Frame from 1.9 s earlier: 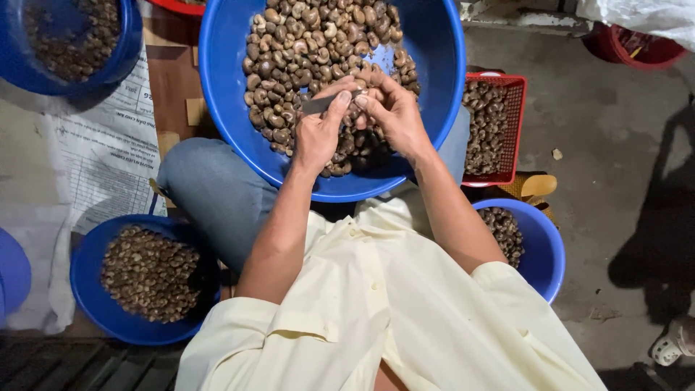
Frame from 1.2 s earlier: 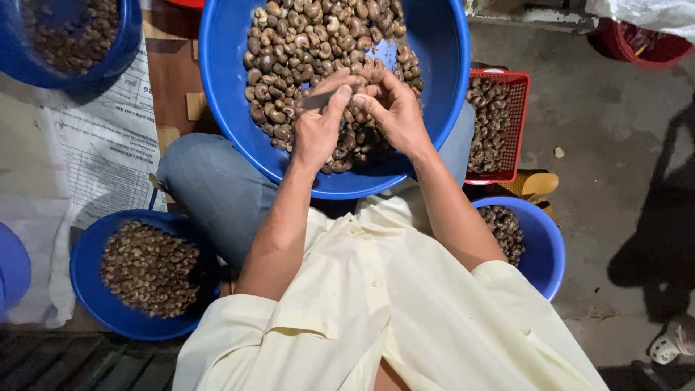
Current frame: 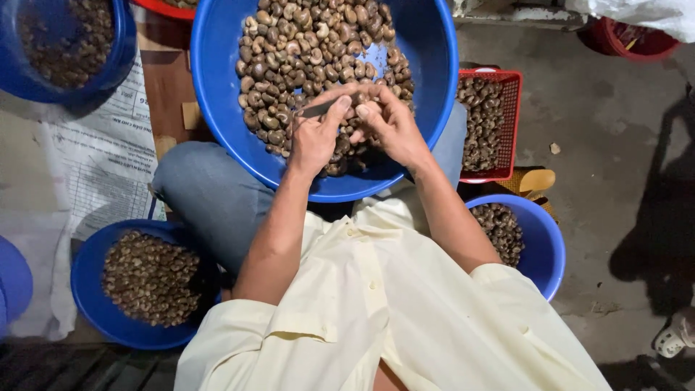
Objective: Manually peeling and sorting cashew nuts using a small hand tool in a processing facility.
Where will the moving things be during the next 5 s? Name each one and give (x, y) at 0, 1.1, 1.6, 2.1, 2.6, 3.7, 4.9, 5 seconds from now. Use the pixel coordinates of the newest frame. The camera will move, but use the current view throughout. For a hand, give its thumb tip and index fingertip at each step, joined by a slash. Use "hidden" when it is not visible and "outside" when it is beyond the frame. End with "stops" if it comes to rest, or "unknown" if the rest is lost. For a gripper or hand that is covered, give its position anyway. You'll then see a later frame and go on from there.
small metal peeling blade: (319, 109) (306, 104) (311, 106) (322, 125) (277, 125) (290, 100) stops
brown cashew nut: (359, 102) (392, 96) hidden hidden hidden hidden hidden hidden
left hand: (347, 98)/(355, 89) (330, 92)/(342, 82) (332, 101)/(338, 90) (341, 120)/(349, 112) (295, 112)/(302, 101) (312, 90)/(317, 77) stops
right hand: (363, 108)/(356, 90) (391, 97)/(391, 85) (481, 188)/(480, 185) (509, 215)/(522, 214) (508, 137)/(512, 122) (325, 95)/(321, 73) stops

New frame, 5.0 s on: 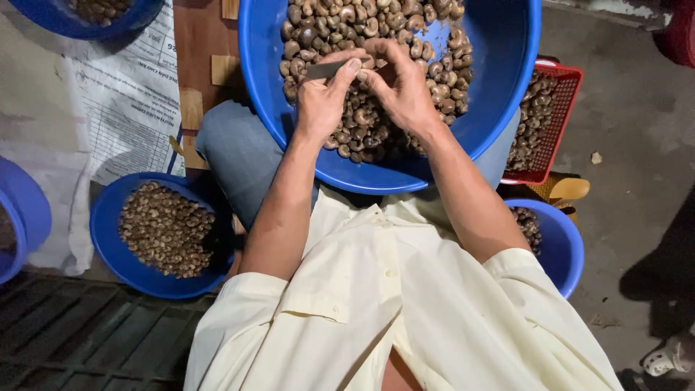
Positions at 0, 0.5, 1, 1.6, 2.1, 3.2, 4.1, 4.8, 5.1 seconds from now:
brown cashew nut: (367, 64) (370, 56) (373, 50) hidden hidden hidden hidden hidden hidden
left hand: (357, 67)/(360, 53) (354, 63)/(361, 47) (353, 66)/(357, 46) (346, 70)/(351, 50) (348, 67)/(352, 53) (341, 63)/(348, 55) (359, 73)/(369, 61) stops
right hand: (362, 74)/(366, 47) (370, 62)/(368, 57) (377, 56)/(379, 50) (542, 161)/(544, 162) (532, 180)/(541, 176) (358, 128)/(345, 109) (370, 77)/(366, 62) (378, 73)/(373, 54) (374, 79)/(373, 54)

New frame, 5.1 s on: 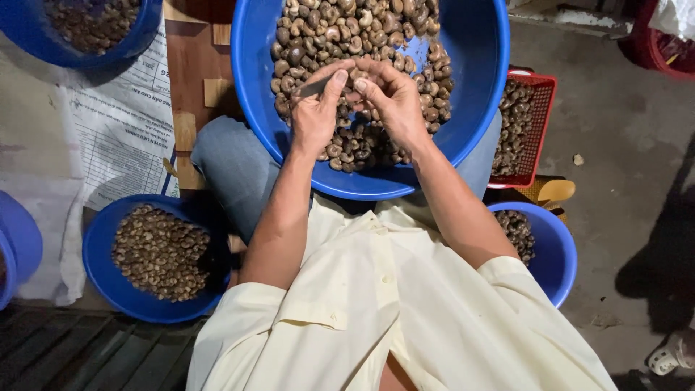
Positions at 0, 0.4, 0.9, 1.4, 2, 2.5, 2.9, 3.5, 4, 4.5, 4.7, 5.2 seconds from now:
small metal peeling blade: (315, 88) (319, 91) (313, 88) (314, 86) (315, 89) (317, 90) (317, 90) (313, 87) (293, 84) (288, 81) (287, 84) (301, 87)
brown cashew nut: (357, 76) (361, 76) (360, 73) (361, 75) (364, 72) (362, 74) (388, 76) hidden hidden hidden hidden hidden
left hand: (342, 78)/(349, 65) (348, 83)/(357, 69) (341, 78)/(349, 63) (343, 79)/(354, 65) (344, 82)/(350, 63) (348, 83)/(354, 67) (345, 82)/(351, 69) (334, 80)/(339, 67) (311, 72)/(319, 61) (311, 68)/(315, 56) (310, 68)/(314, 57) (325, 74)/(327, 67)
right hand: (359, 85)/(357, 62) (359, 84)/(359, 60) (363, 83)/(364, 59) (363, 80)/(360, 55) (364, 80)/(357, 56) (362, 82)/(354, 61) (389, 83)/(382, 65) (507, 217)/(509, 213) (470, 117)/(473, 98) (341, 113)/(328, 101) (344, 109)/(338, 97) (345, 74)/(342, 58)

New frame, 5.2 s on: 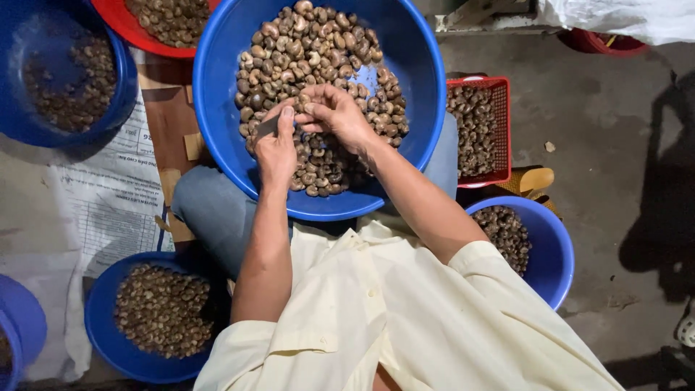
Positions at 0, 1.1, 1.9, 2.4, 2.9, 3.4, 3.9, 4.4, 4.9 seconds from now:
brown cashew nut: (303, 103) (301, 111) (300, 109) (302, 104) (304, 106) (305, 106) (306, 106) (463, 128) hidden
right hand: (308, 106)/(304, 93) (297, 120)/(303, 104) (303, 116)/(303, 107) (306, 107)/(302, 111) (310, 105)/(310, 117) (308, 106)/(304, 119) (310, 107)/(306, 114) (464, 135)/(464, 123) (499, 219)/(504, 218)

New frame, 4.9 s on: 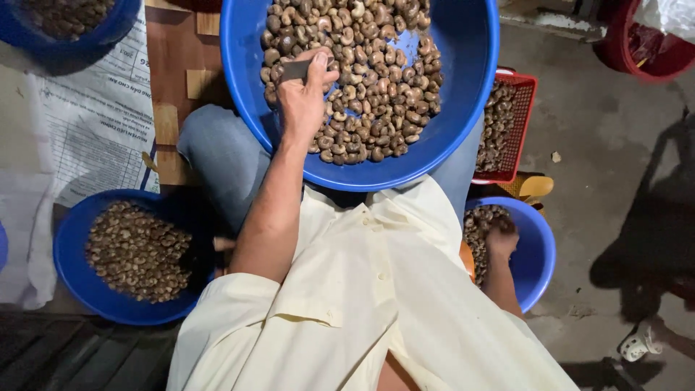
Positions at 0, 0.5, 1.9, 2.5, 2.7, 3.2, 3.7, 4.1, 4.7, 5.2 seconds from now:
right hand: (496, 221)/(500, 221) (381, 72)/(367, 73) (346, 58)/(340, 42) (347, 58)/(341, 49) (341, 62)/(336, 51) (347, 57)/(332, 57) (351, 59)/(339, 47) (355, 59)/(343, 43) (357, 58)/(345, 39) (354, 57)/(346, 37)

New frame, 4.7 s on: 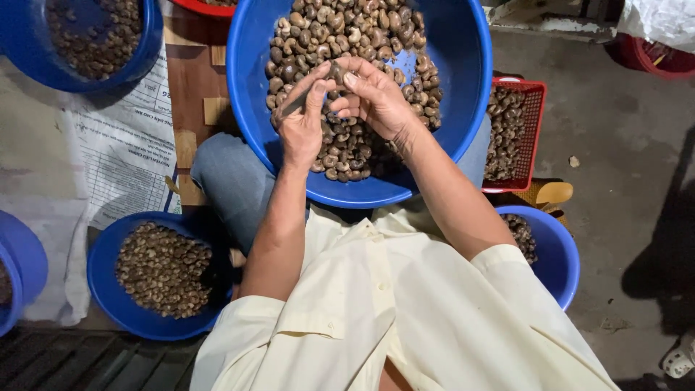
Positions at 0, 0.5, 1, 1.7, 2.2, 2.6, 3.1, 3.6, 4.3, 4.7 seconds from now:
brown cashew nut: (339, 74) (340, 75) (338, 86) (340, 92) stops
left hand: (324, 89)/(323, 69) (323, 87)/(326, 71) (326, 88)/(330, 77) (329, 93)/(332, 85) (331, 93)/(337, 87) (330, 95)/(331, 85) (326, 93)/(329, 84) (327, 92)/(330, 84) (329, 95)/(332, 86) (325, 91)/(326, 82)
right hand: (350, 80)/(338, 63) (347, 79)/(338, 61) (338, 91)/(336, 72) (330, 102)/(332, 80) (334, 101)/(333, 81) (331, 102)/(333, 86) (333, 104)/(334, 85) (332, 105)/(335, 88) (331, 104)/(334, 88) (337, 105)/(335, 87)

